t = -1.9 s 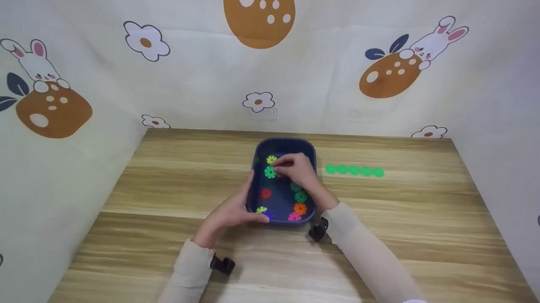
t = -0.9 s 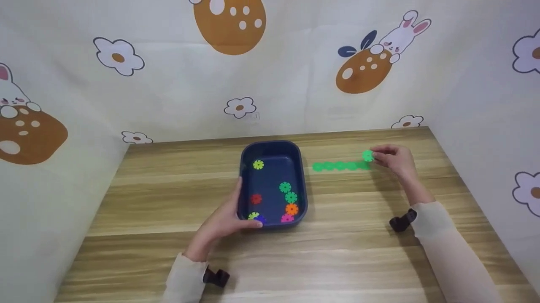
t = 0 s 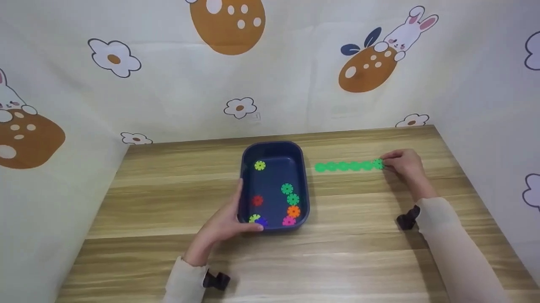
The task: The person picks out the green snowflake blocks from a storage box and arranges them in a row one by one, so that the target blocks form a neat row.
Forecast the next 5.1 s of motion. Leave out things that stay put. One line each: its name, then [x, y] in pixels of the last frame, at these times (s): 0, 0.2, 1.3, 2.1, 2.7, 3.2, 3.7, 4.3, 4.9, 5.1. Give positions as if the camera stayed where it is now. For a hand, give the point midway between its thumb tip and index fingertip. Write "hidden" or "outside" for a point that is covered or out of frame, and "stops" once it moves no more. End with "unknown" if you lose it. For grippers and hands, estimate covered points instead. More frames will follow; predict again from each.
green snowflake block: [287, 189] [287, 189] [287, 189] [287, 189] [287, 189] [281, 191] [276, 193] [269, 201] [265, 198] [263, 194]
right hand: [380, 163] [379, 163] [380, 163] [340, 148] [289, 163] [269, 181] [269, 190] [266, 200] [262, 196] [261, 193]

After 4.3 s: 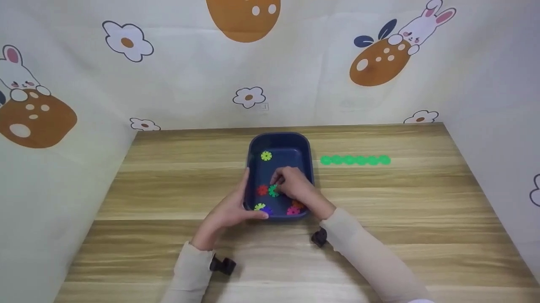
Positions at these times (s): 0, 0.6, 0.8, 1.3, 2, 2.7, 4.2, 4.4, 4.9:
green snowflake block: [274, 191] [270, 188] [269, 184] [276, 175] [315, 154] [372, 147] [395, 160] stops
right hand: [271, 190] [268, 185] [266, 182] [274, 173] [315, 152] [373, 146] [397, 162] [397, 162] [398, 153]

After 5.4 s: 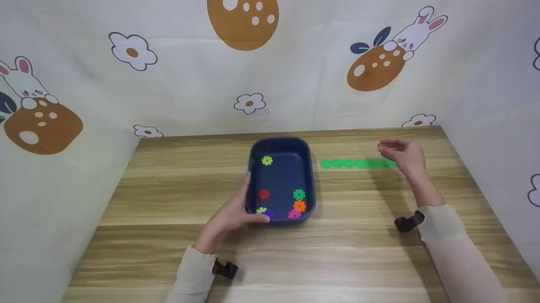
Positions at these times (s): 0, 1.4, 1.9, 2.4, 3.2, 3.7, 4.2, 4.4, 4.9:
green snowflake block: [299, 194] [299, 194] [286, 205] [280, 208] [270, 202] [274, 188] [286, 175] [292, 170] [312, 156]
right hand: [377, 148] [272, 181] [271, 194] [281, 207] [268, 200] [272, 186] [286, 173] [292, 168] [312, 154]

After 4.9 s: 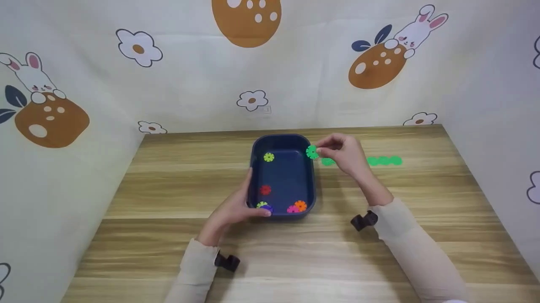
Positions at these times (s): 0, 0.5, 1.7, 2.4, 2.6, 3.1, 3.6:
green snowflake block: [313, 152] [344, 142] [410, 154] [407, 160] stops
right hand: [313, 150] [346, 142] [410, 155] [409, 162] stops

